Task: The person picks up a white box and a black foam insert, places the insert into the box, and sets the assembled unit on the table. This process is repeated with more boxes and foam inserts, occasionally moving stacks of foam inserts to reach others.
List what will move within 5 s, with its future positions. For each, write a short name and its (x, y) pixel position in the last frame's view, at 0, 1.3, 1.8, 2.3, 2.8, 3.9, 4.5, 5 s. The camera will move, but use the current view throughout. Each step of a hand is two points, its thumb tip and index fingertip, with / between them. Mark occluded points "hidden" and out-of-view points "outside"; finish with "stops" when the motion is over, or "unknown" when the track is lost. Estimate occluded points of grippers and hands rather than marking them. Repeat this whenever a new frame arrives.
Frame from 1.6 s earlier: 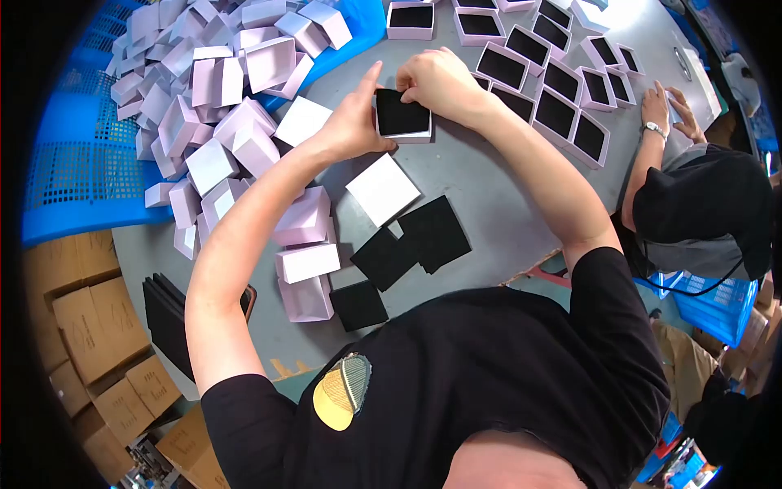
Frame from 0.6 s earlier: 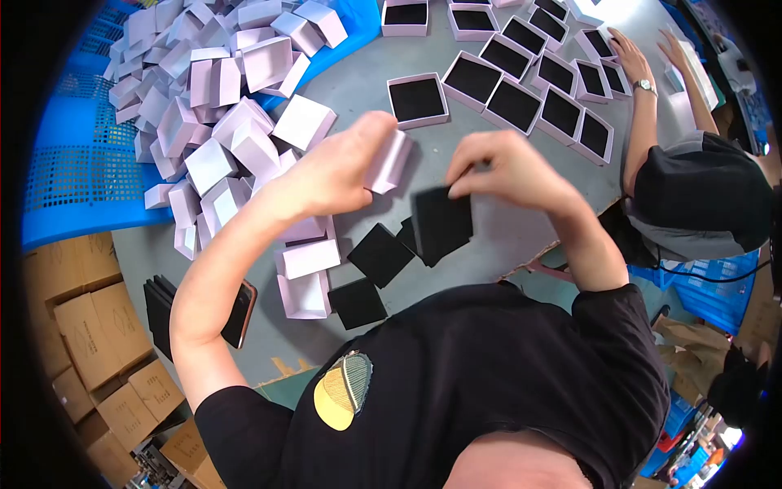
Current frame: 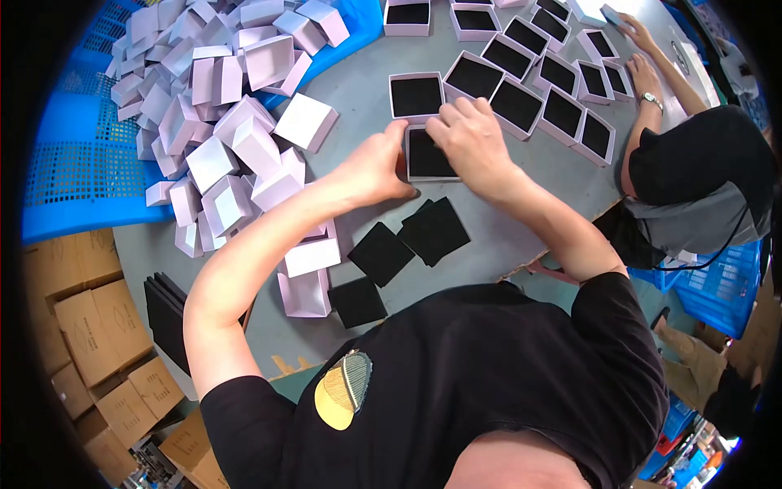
white box: (430, 153) (510, 142) stops
black foam insert: (429, 154) (507, 143) stops
white box: (307, 122) (429, 134) (467, 98) stops
black foam insert: (436, 229) (429, 134) (475, 97) stops
white box: (257, 147) (257, 147) (263, 150) (405, 191) (399, 171) (443, 146) stops
black foam insert: hidden (424, 227) (426, 235) (407, 161) (397, 174) (444, 150) stops
white box: (279, 181) (279, 181) (279, 181) (279, 181) (279, 181) (361, 145) (377, 128) (386, 124)
black foam insert: (380, 253) (380, 253) (380, 253) (380, 253) (380, 253) (372, 116) (375, 125) (386, 122)
white box: (304, 293) (304, 293) (304, 293) (304, 293) (304, 293) (304, 293) (304, 293) (326, 295)
black foam insert: (357, 302) (357, 302) (357, 302) (357, 302) (357, 302) (357, 302) (357, 302) (382, 288)
left hand: (408, 184)/(406, 127) (383, 165)/(392, 107) (237, 136)/(257, 123) (383, 170)/(392, 164) (370, 153)/(386, 134) (343, 165)/(347, 111) (264, 151)/(267, 122) (328, 322)/(301, 292)
right hand: (440, 135)/(440, 135) (438, 119)/(437, 114) (437, 224)/(428, 209) (433, 154)/(430, 137) (407, 187)/(399, 181) (388, 96)/(385, 86) (375, 127)/(373, 120) (387, 271)/(385, 265)

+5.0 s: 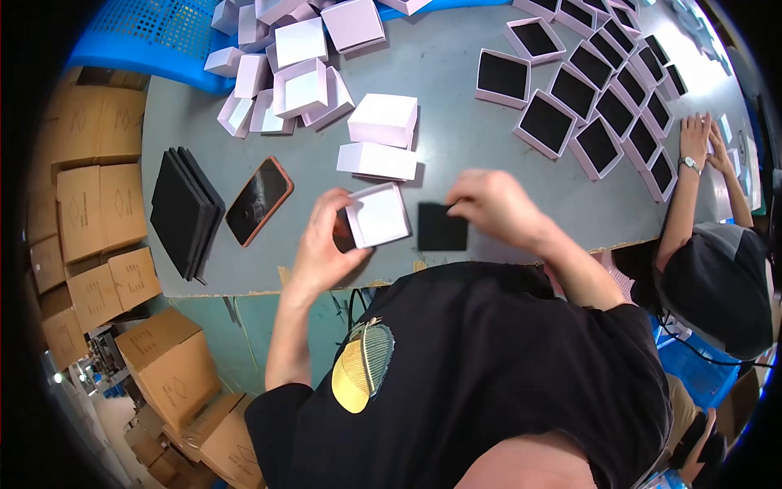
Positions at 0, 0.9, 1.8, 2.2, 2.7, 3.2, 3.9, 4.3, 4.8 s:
white box: (376, 215) (464, 222) hidden hidden hidden hidden (590, 136) stops
black foam insert: (442, 226) (462, 225) hidden hidden hidden hidden (590, 134) stops
white box: (384, 120) (384, 120) (384, 120) (384, 120) (384, 120) (384, 120) (384, 120) (369, 116) (500, 148)
stack of black foam inserts: hidden hidden hidden (214, 196) (218, 192) (249, 220) (527, 189) (477, 237) (468, 236)
left hand: (366, 245)/(352, 201) (451, 254)/(443, 185) (163, 208)/(147, 202) (178, 198)/(160, 193) unknown
right hand: (454, 210)/(455, 203) (480, 218)/(481, 211) (177, 204)/(198, 192) (190, 211)/(201, 199) (199, 206)/(203, 199) (223, 254)/(198, 206) (554, 206)/(537, 148) (511, 243)/(495, 208) (551, 187)/(556, 176)

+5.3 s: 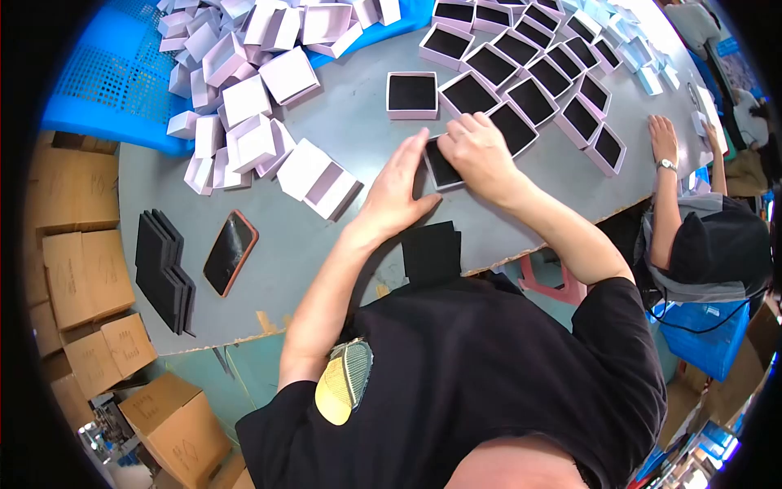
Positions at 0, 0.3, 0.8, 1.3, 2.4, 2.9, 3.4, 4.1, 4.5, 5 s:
white box: (447, 161) (471, 146) stops
black foam insert: (445, 163) (472, 145) stops
white box: (332, 192) (337, 193) (383, 183) (404, 184) (443, 171) stops
black foam insert: hidden hidden (437, 213) (402, 180) (441, 170) stops
white box: (302, 169) hidden hidden hidden (339, 203) (374, 164) (378, 140) stops
black foam insert: hidden hidden hidden hidden (359, 202) (371, 164) (378, 139) stops
white box: (250, 143) (250, 143) (250, 143) (250, 143) (250, 143) (250, 143) (241, 152) (345, 202) (355, 194) (355, 194)
black foam insert: hidden hidden hidden hidden hidden hidden (399, 244) (347, 204) (353, 195) (353, 195)
white box: hidden hidden hidden (225, 175) (225, 175) (225, 175) (225, 175) (225, 175) (215, 178) (307, 233)
black foam insert: hidden hidden hidden hidden hidden hidden hidden (398, 248) (395, 251) (299, 223)
left hand: (426, 195)/(426, 134) (302, 196)/(343, 153) (371, 213)/(373, 155) (370, 204)/(374, 145) (363, 227)/(316, 160) (375, 206)/(333, 139) (233, 171)/(225, 143) (370, 223)/(317, 155) (259, 173)/(251, 160) (324, 252)/(275, 207)
right hand: (450, 149)/(453, 149) (444, 200)/(436, 180) (448, 185)/(448, 174) (405, 161)/(403, 154) (388, 180)/(386, 168) (378, 144)/(375, 137) (410, 236)/(401, 226) (349, 185)/(349, 182) (408, 240)/(392, 231) (314, 206)/(302, 190)

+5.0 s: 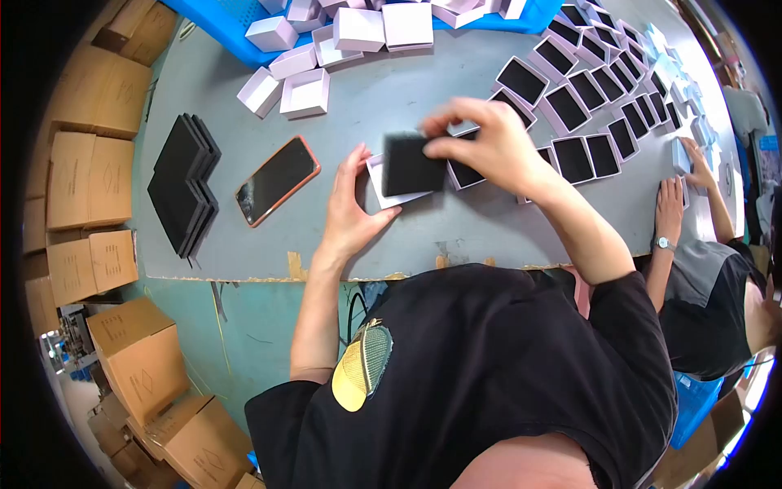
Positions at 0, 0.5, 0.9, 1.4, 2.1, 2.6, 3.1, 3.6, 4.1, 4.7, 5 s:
white box: (391, 182) (421, 167) (613, 179) stops
black foam insert: (413, 165) (417, 169) (615, 178) stops
white box: (304, 93) (304, 93) (304, 93) (304, 93) (304, 93) (304, 93) (328, 106) (437, 166) (452, 134) (465, 135) (463, 136)
black foam insert: hidden hidden hidden hidden hidden hidden hidden hidden hidden (480, 224) (507, 137)
stack of black foam inserts: hidden hidden hidden (196, 215) (203, 205) (452, 162) (541, 150) (550, 182) (487, 234) (472, 217) (472, 217)
left hand: (397, 209)/(364, 144) (418, 200)/(385, 139) (156, 197)/(146, 183) (180, 169)/(165, 158) (181, 169)/(166, 159) (250, 131)/(245, 101) (311, 133)/(313, 126) (429, 193)/(421, 172) (448, 163)/(421, 100) (462, 161)/(434, 104) (464, 163)/(431, 101)
right hand: (434, 153)/(427, 133) (418, 184)/(413, 175) (265, 170)/(267, 155) (179, 213)/(203, 195) (196, 210)/(205, 195) (467, 162)/(468, 112) (559, 146)/(504, 100) (567, 190)/(540, 148) (491, 227)/(486, 207) (493, 229)/(497, 199) (527, 123)/(520, 112)

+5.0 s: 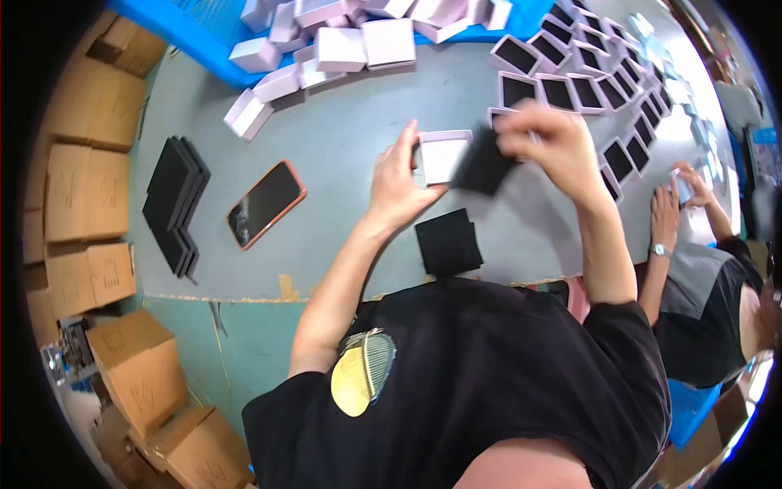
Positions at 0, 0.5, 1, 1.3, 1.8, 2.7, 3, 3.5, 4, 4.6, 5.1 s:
white box: (445, 156) (465, 155) (570, 159) stops
black foam insert: (485, 161) (463, 156) (570, 158) stops
white box: (389, 43) (389, 43) (404, 40) (411, 91) (434, 164) (539, 148) stops
black foam insert: hidden hidden (470, 246) (482, 248) (436, 154) (539, 147) stops
white box: hidden hidden hidden (440, 57) (440, 57) (433, 81) (427, 167) (476, 147) (496, 145) stops
black foam insert: hidden hidden hidden hidden hidden (471, 270) (442, 140) (473, 146) (496, 143) stops
white box: (340, 49) (340, 49) (340, 49) (340, 49) (340, 49) (340, 49) (340, 49) (352, 50) (361, 50) (433, 167) (464, 153)
black foam insert: hidden hidden hidden hidden hidden hidden hidden hidden (447, 239) (432, 168) (464, 152)
white box: hidden hidden hidden hidden (322, 69) (322, 69) (322, 69) (322, 69) (322, 69) (322, 69) (372, 125)
left hand: (447, 183)/(412, 121) (463, 187)/(439, 123) (396, 52)/(396, 12) (389, 108)/(388, 87) (443, 198)/(409, 114) (407, 79)/(433, 61) (399, 135)/(411, 128) (355, 75)/(366, 44) (361, 65)/(367, 15) (419, 202)/(414, 139) (364, 152)/(359, 139)
right hand: (507, 144)/(500, 133) (465, 143)/(466, 141) (463, 243)/(457, 219) (485, 237)/(484, 223) (442, 139)/(440, 127) (468, 253)/(466, 241) (454, 122)/(456, 114) (477, 130)/(480, 119) (462, 221)/(456, 209) (434, 146)/(436, 146) (461, 245)/(458, 232)

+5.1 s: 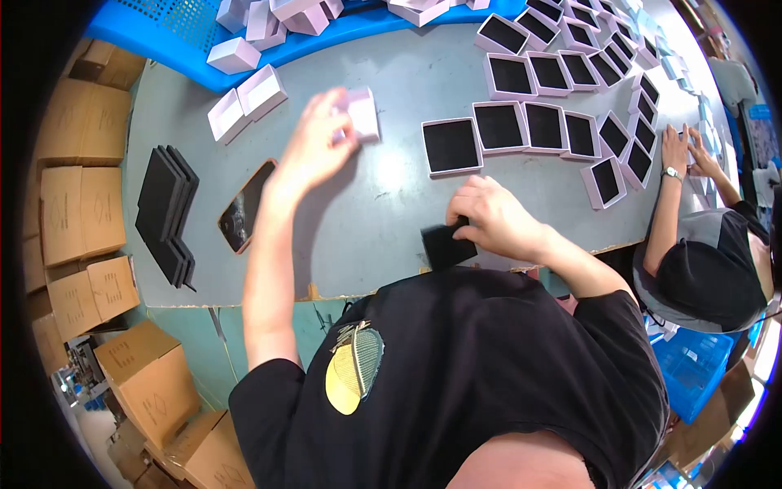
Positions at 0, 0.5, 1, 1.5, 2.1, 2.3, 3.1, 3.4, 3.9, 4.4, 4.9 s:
white box: (357, 116) (392, 183) (404, 173) stops
black foam insert: (448, 244) (391, 176) (406, 171) stops
white box: (262, 92) (262, 92) (262, 92) (262, 92) (262, 92) (262, 92) (354, 92) (416, 115) (438, 109) (451, 86) (451, 86)
black foam insert: hidden hidden hidden hidden hidden hidden hidden (432, 226) (434, 115) (455, 97) hidden
white box: (229, 116) (229, 116) (229, 116) (229, 116) (229, 116) (229, 116) (302, 105) (341, 116) (347, 120) (359, 129) (384, 138)
black foam insert: hidden hidden hidden hidden hidden hidden hidden hidden (414, 240) (413, 246) (382, 131)
stack of black foam inserts: hidden hidden hidden (190, 258) (222, 247) (294, 218) (415, 243) (401, 238) stops
left hand: (352, 144)/(345, 132) (405, 213)/(344, 136) (162, 231)/(156, 218) (162, 205)/(142, 196) (162, 204)/(142, 196) (160, 206)/(139, 201) (340, 126)/(337, 123) (399, 146)/(401, 122) (438, 148)/(433, 63) (355, 159)/(344, 105) (390, 167)/(358, 102)
right hand: (459, 235)/(455, 221) (397, 158)/(400, 156) (318, 172)/(316, 158) (163, 262)/(179, 249) (186, 259)/(194, 252) (253, 222)/(254, 209) (421, 238)/(401, 214) (442, 204)/(438, 189) (435, 106)/(436, 103) (426, 233)/(422, 221) (393, 109)/(389, 104)

